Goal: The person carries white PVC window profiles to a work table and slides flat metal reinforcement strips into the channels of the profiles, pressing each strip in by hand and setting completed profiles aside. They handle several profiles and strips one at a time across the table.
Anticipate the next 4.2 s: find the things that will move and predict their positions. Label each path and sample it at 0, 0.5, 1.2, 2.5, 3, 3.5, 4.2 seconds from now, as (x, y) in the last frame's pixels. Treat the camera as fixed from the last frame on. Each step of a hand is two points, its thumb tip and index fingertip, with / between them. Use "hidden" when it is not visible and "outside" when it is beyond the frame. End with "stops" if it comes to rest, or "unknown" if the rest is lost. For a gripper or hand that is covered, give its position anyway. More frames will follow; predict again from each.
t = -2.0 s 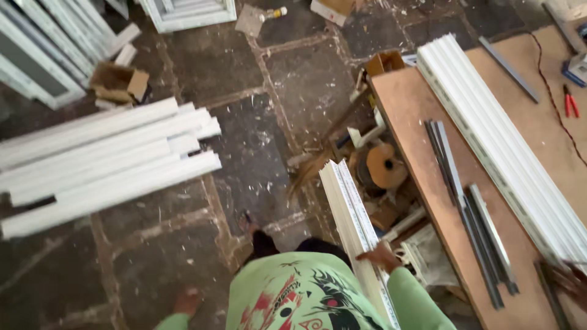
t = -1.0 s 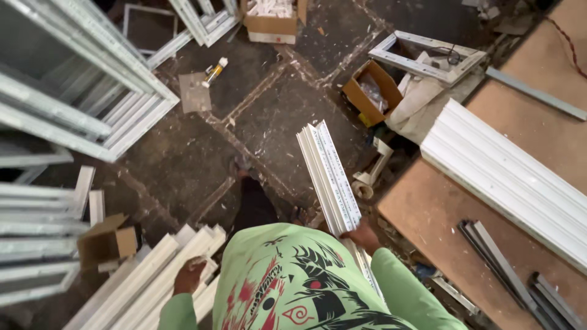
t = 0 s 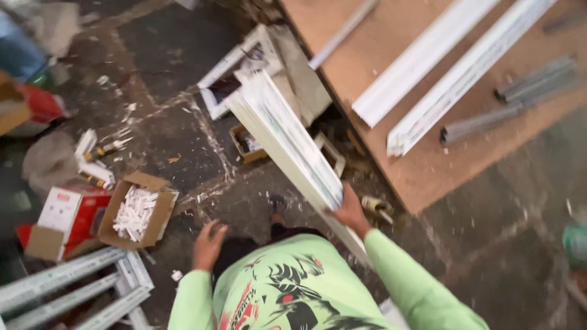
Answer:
pair of white PVC profiles: (298, 156) (319, 50) (278, 158) (279, 125) (368, 76) (401, 86) (404, 71)
left hand: (224, 230)/(217, 221) (228, 161)/(222, 121) (180, 162)/(194, 136) (186, 174)/(185, 153) (317, 99)/(313, 106) (333, 123)/(340, 124) (333, 130)/(336, 105)
right hand: (322, 209)/(340, 183) (274, 98)/(309, 84) (286, 166)/(284, 161) (281, 130)/(270, 136) (296, 124)/(325, 133) (357, 138)/(336, 129) (343, 132)/(367, 140)

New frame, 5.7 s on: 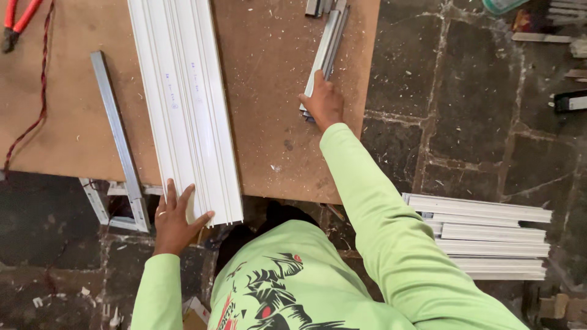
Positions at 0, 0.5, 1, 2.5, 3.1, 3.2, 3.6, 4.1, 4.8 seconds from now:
metal reinforcement strip: hidden hidden (331, 64) (252, 206) (281, 176) (288, 174) (294, 170) (289, 169) (192, 160)
metal reinforcement strip: hidden hidden (334, 65) (262, 203) (289, 172) (295, 170) (301, 166) (297, 165) (249, 125)
metal reinforcement strip: (319, 60) (312, 57) (295, 65) stops
left hand: (212, 214)/(190, 186) (210, 218)/(188, 186) (221, 218)/(191, 185) (281, 209)/(280, 199) (292, 203)/(283, 197) (292, 203)/(283, 195) (292, 201)/(285, 196) (295, 194)/(295, 194) (227, 169)/(227, 163)
right hand: (303, 97)/(319, 78) (298, 95)/(313, 83) (308, 98)/(328, 78) (297, 187)/(293, 180) (296, 189)/(295, 180) (297, 188)/(297, 179) (299, 186)/(299, 178) (300, 183)/(306, 171) (271, 153)/(277, 123)

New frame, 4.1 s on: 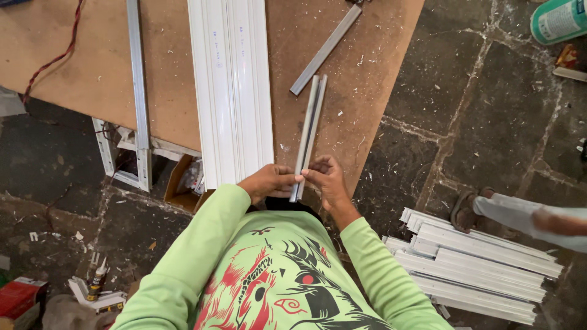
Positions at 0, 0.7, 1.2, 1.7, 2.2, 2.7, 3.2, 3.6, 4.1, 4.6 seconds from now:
pair of white PVC profiles: (229, 48) (229, 48) (229, 48) (229, 48) (229, 48) (221, 28) (234, 32) outside (251, 16) (251, 16)
metal reinforcement strip: (305, 138) (209, 97) outside outside outside outside outside outside outside outside
metal reinforcement strip: (313, 138) (266, 68) outside outside outside outside stops
left hand: (301, 179)/(300, 181) (239, 140)/(240, 135) (236, 85)/(220, 83) (236, 86)/(222, 86) (244, 92)/(226, 95) (238, 133)/(220, 96) (234, 153)/(225, 115) (223, 127)/(222, 87) (228, 176)/(224, 122) (239, 97)/(231, 83)
right hand: (308, 171)/(317, 161) (286, 132)/(298, 105) (244, 81)/(260, 63) (254, 80)/(268, 72) (256, 87)/(271, 75) (271, 157)/(284, 141) (281, 182)/(290, 159) (274, 162)/(283, 137) (254, 178)/(261, 153) (258, 181)/(271, 156)

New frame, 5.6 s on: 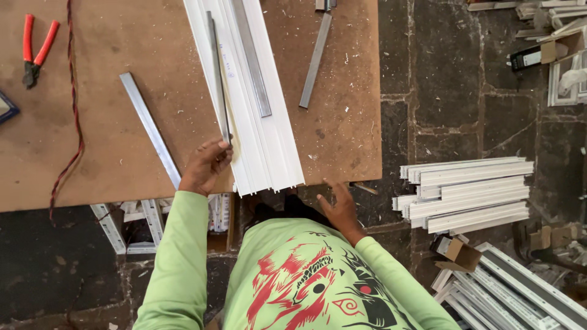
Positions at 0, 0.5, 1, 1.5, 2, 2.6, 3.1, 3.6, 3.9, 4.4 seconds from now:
metal reinforcement strip: (218, 81) (207, 69) (228, 72) (216, 101) (220, 157) (229, 120) (245, 98) (241, 99) (238, 111) (237, 112)
metal reinforcement strip: (251, 57) (251, 57) (251, 57) (251, 57) (244, 60) (283, 108) (377, 142) (407, 171) (394, 180) (386, 180)
left hand: (224, 143)/(227, 141) (233, 140)/(232, 130) (240, 141)/(240, 132) (242, 170)/(240, 163) (237, 220)/(233, 210) (239, 185)/(238, 177) (252, 154)/(249, 150) (243, 151)/(225, 147) (240, 165)/(221, 161) (241, 166)/(233, 162)
right hand: (320, 196)/(325, 180) (315, 191)/(316, 180) (317, 199)/(319, 189) (281, 157)/(290, 151) (260, 109)/(274, 100) (297, 136)/(282, 147) (348, 165)/(329, 174) (358, 183)/(353, 183) (337, 197)/(335, 193) (334, 193)/(337, 193)

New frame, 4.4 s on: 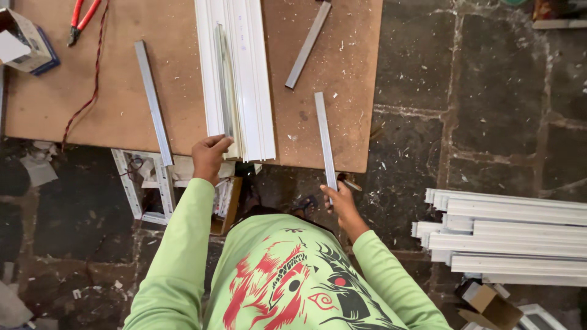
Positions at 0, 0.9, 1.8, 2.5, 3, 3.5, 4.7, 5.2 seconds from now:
metal reinforcement strip: (225, 84) (223, 81) (208, 50) stops
metal reinforcement strip: (326, 147) (332, 149) (278, 82) (256, 68) outside outside outside outside
left hand: (230, 141)/(226, 138) (236, 136)/(223, 132) (280, 114)/(280, 115) (270, 91)/(268, 94) outside outside (230, 11)/outside (221, 21)/(227, 14)
right hand: (322, 187)/(327, 189) (337, 187)/(338, 188) (289, 150)/(305, 144) (274, 137)/(283, 126) (330, 204)/(326, 203) (361, 268)/(359, 271) (339, 256)/(343, 256) (333, 262)/(337, 263)

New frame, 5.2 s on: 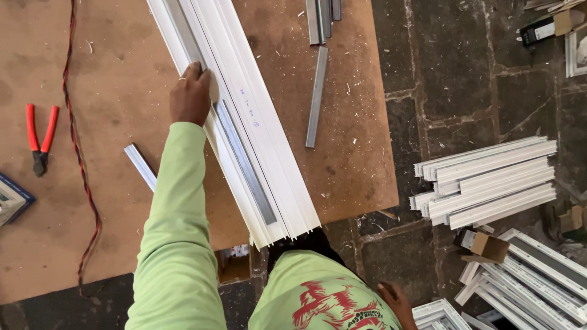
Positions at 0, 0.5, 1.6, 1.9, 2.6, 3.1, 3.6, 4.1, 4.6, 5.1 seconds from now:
metal reinforcement strip: (246, 162) (246, 162) (246, 162) (246, 162) (246, 162) (246, 162) (246, 162) (246, 162) (246, 162) (259, 177)
metal reinforcement strip: (186, 39) (193, 40) (194, 42) (214, 61) (239, 85) (237, 95) (242, 103) (243, 104) (240, 99) (241, 108)
left hand: (203, 82)/(208, 72) (210, 85)/(215, 79) (213, 73)/(202, 79) (238, 97)/(228, 101) (266, 137)/(253, 141) (259, 148)/(245, 146) (267, 154)/(251, 154) (270, 154)/(253, 154) (264, 147)/(247, 146) (249, 171)/(229, 175)
right hand: (378, 280)/(378, 277) (374, 281)/(374, 276) (377, 281)/(377, 274) (376, 278)/(375, 272) (390, 245)/(387, 241) (406, 247)/(403, 243) (395, 237)/(394, 232) (388, 247)/(386, 235) (402, 249)/(400, 238) (406, 254)/(402, 245)

